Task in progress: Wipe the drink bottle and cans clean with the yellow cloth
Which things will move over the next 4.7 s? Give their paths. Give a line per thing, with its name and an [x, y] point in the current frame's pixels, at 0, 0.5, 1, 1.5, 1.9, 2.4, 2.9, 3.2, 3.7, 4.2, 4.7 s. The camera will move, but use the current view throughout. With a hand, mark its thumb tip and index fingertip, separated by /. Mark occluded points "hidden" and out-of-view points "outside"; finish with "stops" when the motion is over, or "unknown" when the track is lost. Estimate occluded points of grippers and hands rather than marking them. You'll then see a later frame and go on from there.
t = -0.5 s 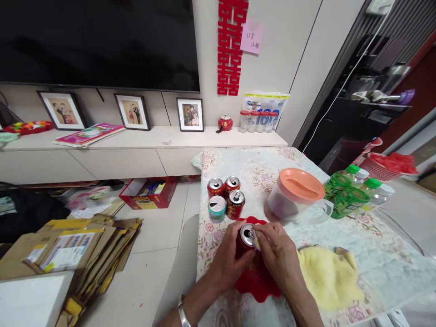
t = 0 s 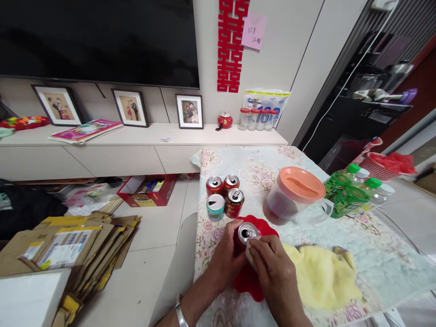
left hand: [256, 246]/[244, 224] [256, 245]/[246, 218] [253, 250]/[248, 222] [255, 246]/[248, 221] [254, 243]/[244, 226] [255, 246]/[244, 226] [252, 253]/[244, 224] [248, 254]/[245, 221] [251, 253]/[244, 221] stops
right hand: [255, 245]/[248, 244] [266, 242]/[259, 237] [266, 240]/[261, 238] [261, 245]/[255, 245] [252, 243]/[245, 248] [259, 244]/[252, 247] [260, 226]/[257, 232] [253, 236]/[254, 240] [261, 238]/[255, 234] [261, 237]/[251, 228] [256, 244]/[248, 239]

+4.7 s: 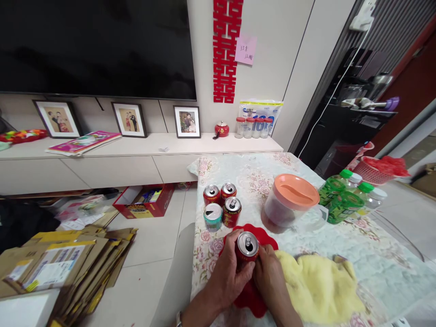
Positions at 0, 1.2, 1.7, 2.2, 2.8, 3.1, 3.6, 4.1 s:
left hand: [249, 261]/[244, 232] [246, 259]/[243, 229] [251, 256]/[243, 231] [255, 256]/[244, 229] [262, 261]/[244, 234] [260, 261]/[242, 232] [258, 259]/[242, 232] [262, 267]/[246, 231]
right hand: [255, 255]/[247, 250] [254, 256]/[248, 253] [262, 252]/[255, 239] [256, 253]/[251, 248] [264, 253]/[256, 238] [259, 250]/[250, 243] [251, 257]/[251, 255] [265, 256]/[257, 244]

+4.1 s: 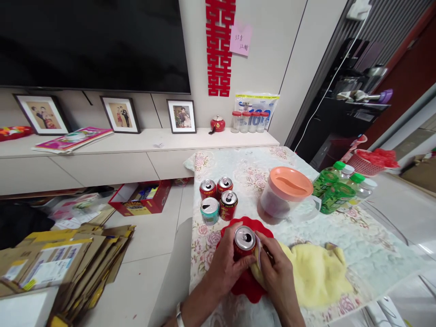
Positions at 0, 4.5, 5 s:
yellow cloth: [313, 274] [299, 265] [299, 269]
right hand: [260, 246]/[253, 235] [264, 247]/[259, 245] [269, 245]/[251, 249]

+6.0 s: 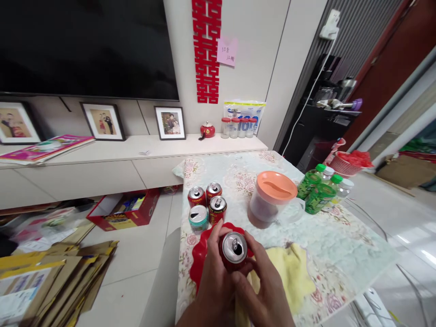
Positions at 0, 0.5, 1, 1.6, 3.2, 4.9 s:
red drink can: [233, 252] [241, 251] [293, 257] [352, 232] [351, 214] [351, 214]
yellow cloth: [287, 277] [296, 275] [274, 291] [279, 277] [284, 279] hidden
left hand: [250, 258]/[223, 221] [242, 255]/[226, 227] [243, 273]/[239, 249] [241, 268]/[242, 257] [243, 266]/[243, 256] [201, 209]/[200, 198]
right hand: [243, 266]/[249, 235] [246, 266]/[246, 231] [297, 262]/[305, 236] [351, 219]/[365, 222] unknown

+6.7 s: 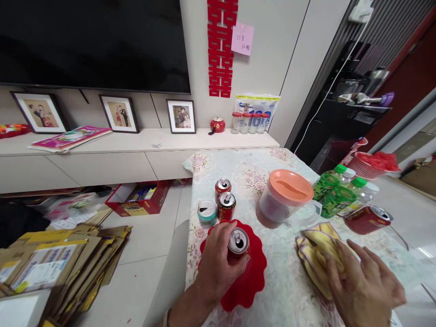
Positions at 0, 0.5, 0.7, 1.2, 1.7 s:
yellow cloth: [322, 256] [329, 270] stops
plastic pitcher with orange lid: [283, 198] [283, 198] [283, 198] [286, 200] [293, 218]
right hand: [336, 253]/[341, 241] [313, 229]/[317, 220] [317, 215]/[320, 212] [316, 208]/[315, 225] [326, 227]/[339, 253]

